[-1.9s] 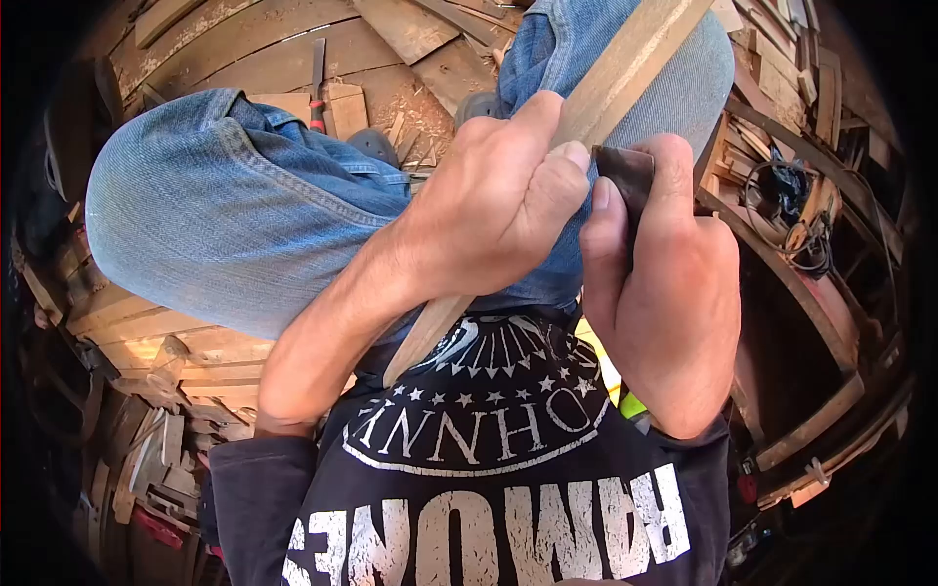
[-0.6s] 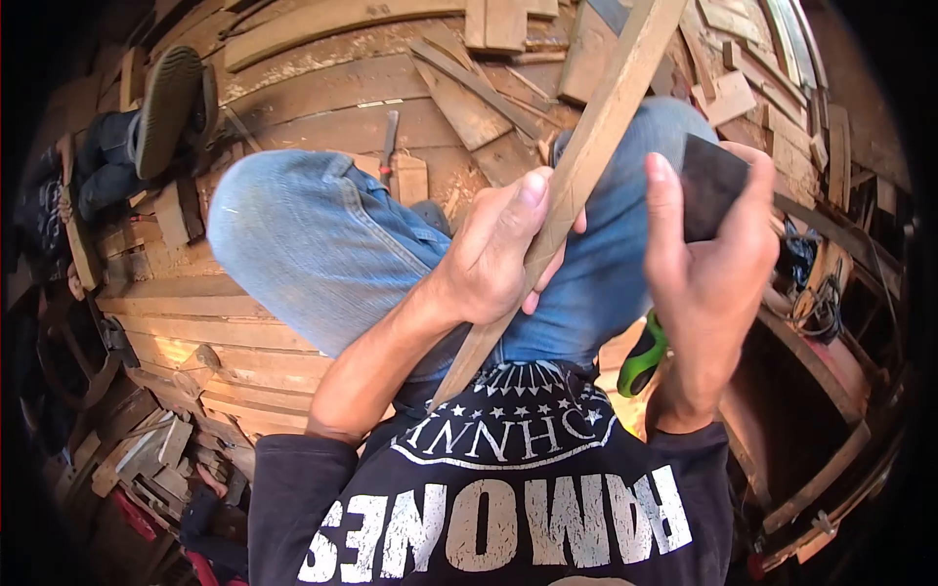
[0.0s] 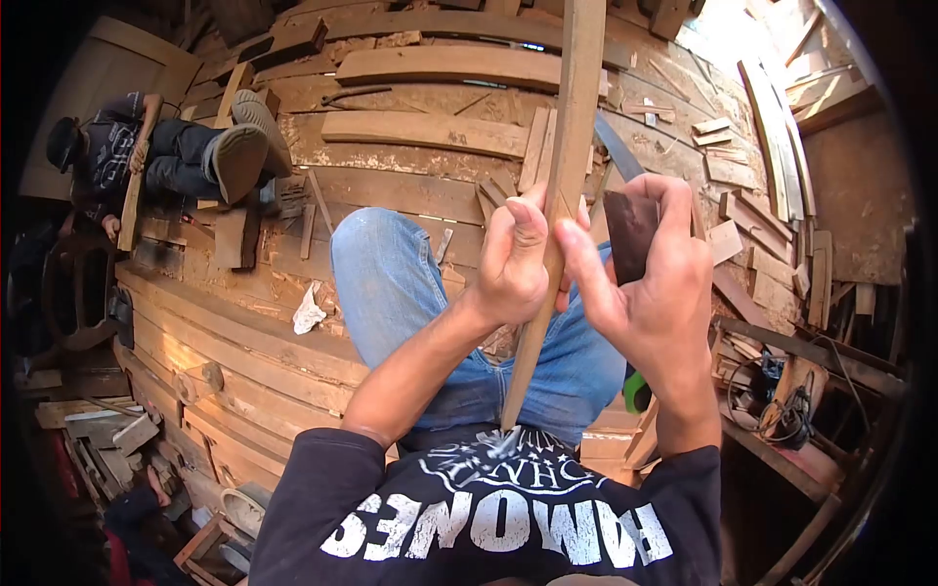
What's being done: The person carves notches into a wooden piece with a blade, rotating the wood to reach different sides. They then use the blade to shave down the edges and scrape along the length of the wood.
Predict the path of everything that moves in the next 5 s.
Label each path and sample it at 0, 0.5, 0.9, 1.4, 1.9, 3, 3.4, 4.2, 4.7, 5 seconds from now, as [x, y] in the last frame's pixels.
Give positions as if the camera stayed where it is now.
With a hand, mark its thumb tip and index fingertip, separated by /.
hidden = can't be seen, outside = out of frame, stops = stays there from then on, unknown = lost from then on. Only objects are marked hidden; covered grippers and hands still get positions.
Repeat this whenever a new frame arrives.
curved wooden strip: [569, 168] [560, 163] [523, 249] [535, 319] [546, 329] stops
dark metal blade with green handle: [633, 237] [713, 234] [684, 279] [653, 322] [638, 347] [606, 345] [607, 343] [606, 350] [616, 351] [608, 348]
left hand: [512, 201]/[581, 222] [542, 216]/[604, 210] [598, 302]/[614, 259] [587, 327]/[592, 330] [554, 347]/[578, 316] [558, 345]/[566, 320] [555, 343]/[565, 319] [556, 345]/[571, 321] stops
right hand: [575, 224]/[631, 191] [655, 207]/[706, 184] [649, 263]/[683, 240] [616, 314]/[642, 310] [605, 338]/[634, 313] [590, 344]/[596, 328] [593, 346]/[598, 329] stops

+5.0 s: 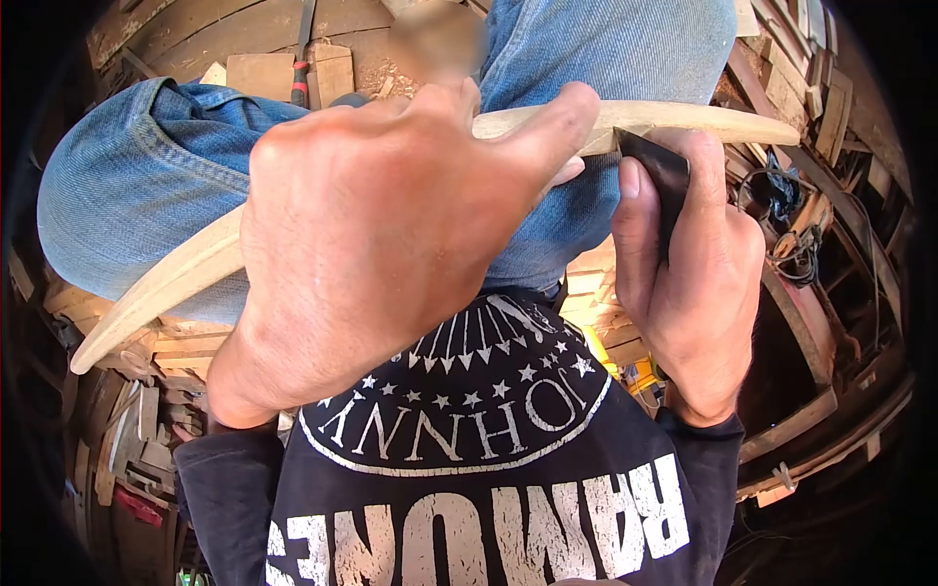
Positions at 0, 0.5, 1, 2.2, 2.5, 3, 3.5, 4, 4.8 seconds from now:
curved wooden strip: [491, 125] [493, 120] [493, 120] [495, 126] [495, 121] [496, 119] [497, 123] [493, 133] [496, 143]
dark metal blade with green handle: [663, 173] [658, 165] [656, 171] [660, 172] [655, 169] [655, 177] [655, 185] [693, 214] [666, 188]
left hand: [527, 163]/[565, 98] [535, 157]/[568, 95] [538, 159]/[569, 95] [538, 166]/[563, 104] [537, 158]/[564, 98] [542, 162]/[569, 100] [543, 168]/[573, 105] [542, 177]/[570, 113] [535, 177]/[570, 115]
right hand: [628, 175]/[645, 131] [637, 175]/[648, 139] [635, 181]/[652, 148] [636, 181]/[648, 146] [638, 181]/[654, 153] unknown

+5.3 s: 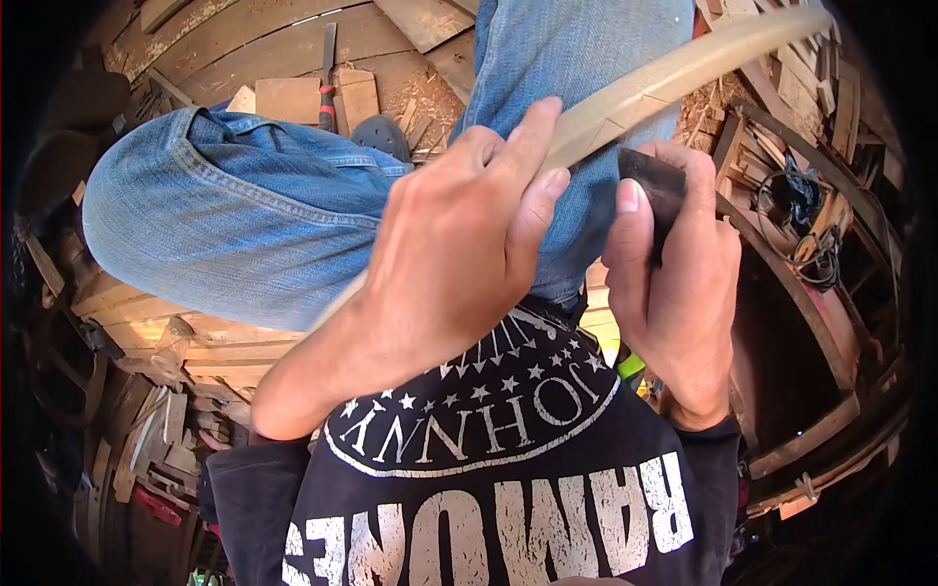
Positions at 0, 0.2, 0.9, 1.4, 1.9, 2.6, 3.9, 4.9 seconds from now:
curved wooden strip: [572, 135] [581, 127] [575, 128] [593, 101] [593, 99] [602, 103] [597, 102] [603, 106]
dark metal blade with green handle: [658, 193] [650, 161] [649, 162] [667, 133] [665, 134] [678, 139] [662, 141] [674, 144]
left hand: [545, 180]/[551, 113] [548, 175]/[552, 102] [555, 173]/[561, 97] [570, 145]/[576, 75] [581, 144]/[577, 77] [588, 148]/[578, 87] [576, 142]/[575, 81] [571, 149]/[573, 87]
right hand: [627, 188]/[642, 147] [616, 163]/[630, 131] [612, 156]/[625, 128] [638, 127]/[650, 103] [630, 134]/[649, 106] [640, 135]/[657, 108] [633, 140]/[653, 109] [646, 142]/[664, 113]

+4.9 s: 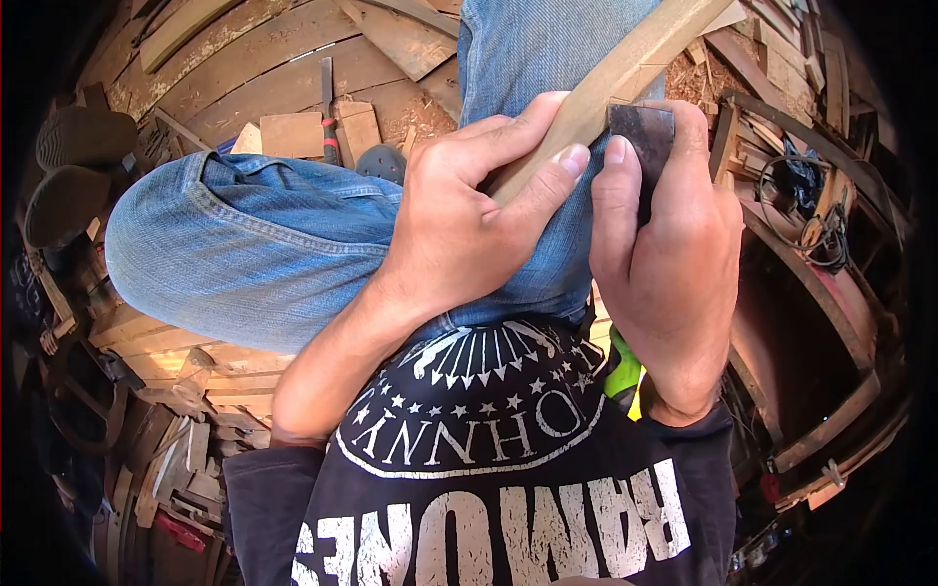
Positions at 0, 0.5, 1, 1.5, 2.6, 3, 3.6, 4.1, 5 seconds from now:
curved wooden strip: [579, 117] [578, 114] [580, 118] [582, 120] [588, 120] [520, 60] outside outside outside
dark metal blade with green handle: [645, 144] [638, 150] [647, 159] [648, 147] [660, 178] [693, 80] outside outside hidden
left hand: [553, 162]/[550, 102] [567, 156]/[554, 102] [560, 158]/[557, 97] [563, 161]/[559, 100] [581, 165]/[559, 112] [519, 141]/[493, 67] [251, 69]/[182, 6] [274, 15]/outside [337, 20]/outside
right hand: [617, 146]/[631, 115] [609, 155]/[624, 126] [614, 164]/[629, 136] [623, 151]/[638, 125] [631, 183]/[647, 156] [595, 48]/[670, 30] outside outside unknown

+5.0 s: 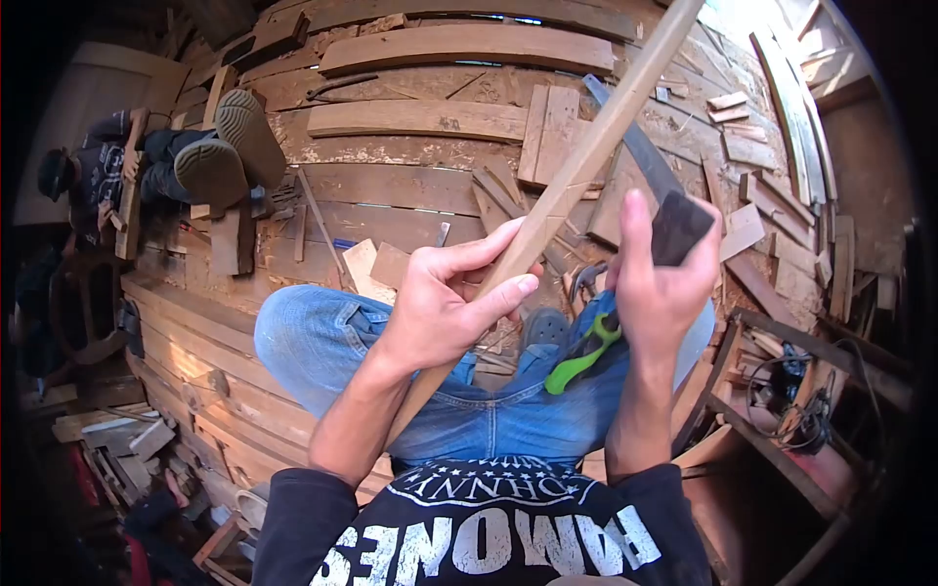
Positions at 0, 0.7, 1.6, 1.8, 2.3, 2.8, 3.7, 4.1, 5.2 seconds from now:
curved wooden strip: [545, 220] [525, 237] [617, 327] [629, 322] [652, 327] [655, 328] [649, 328] stops
dark metal blade with green handle: [679, 230] [638, 253] [674, 361] [653, 371] [673, 356] [672, 359] [667, 354] [668, 356] [660, 362]
left hand: [531, 286]/[530, 218] [508, 299]/[511, 228] [597, 356]/[616, 299] [610, 347]/[633, 299] [629, 353]/[656, 309] [630, 356]/[657, 312] [621, 352]/[649, 312] stops
right hand: [609, 200]/[650, 203] [560, 233]/[637, 194] [649, 355]/[661, 343] [635, 366]/[646, 353] [664, 346]/[660, 341] [662, 348]/[659, 344] [653, 347]/[660, 338] [652, 348]/[660, 341] [643, 358]/[656, 350]

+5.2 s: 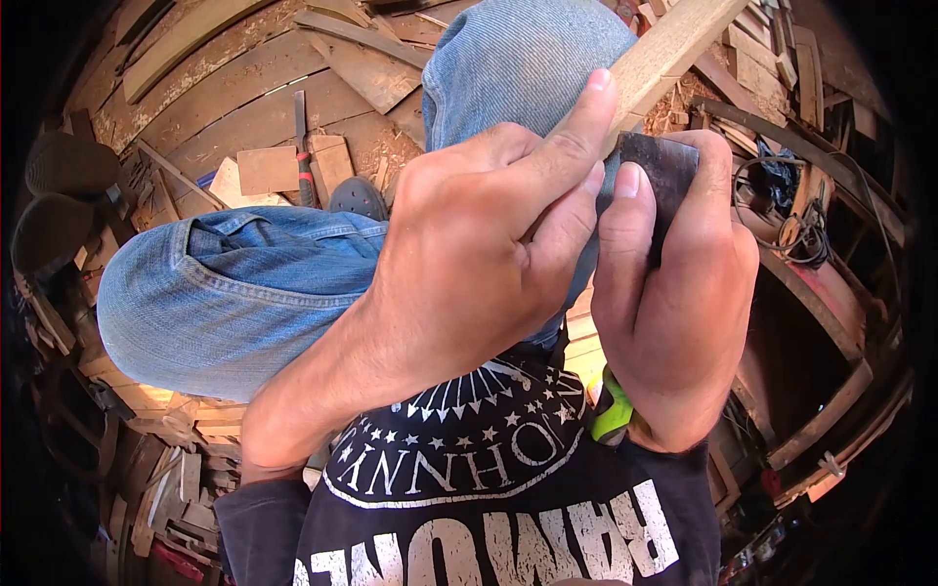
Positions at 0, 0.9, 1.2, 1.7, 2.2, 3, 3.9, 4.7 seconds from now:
curved wooden strip: [619, 114] [617, 127] [616, 127] [619, 124] [614, 115] [613, 123] [493, 224] [380, 234]
dark metal blade with green handle: [663, 176] [650, 197] [685, 208] [679, 172] [662, 172] [708, 229] [641, 239] [514, 253]
left hand: [569, 172]/[612, 82] [572, 175]/[610, 86] [569, 173]/[602, 85] [571, 174]/[600, 88] [567, 171]/[598, 83] [565, 171]/[593, 81] [449, 268]/[523, 173] [413, 276]/[480, 198]
right hand: [626, 172]/[645, 152] [616, 192]/[633, 175] [648, 184]/[657, 169] [638, 159]/[654, 138] [628, 165]/[644, 139] [685, 211]/[681, 202] [583, 238]/[608, 193] [474, 250]/[482, 212]

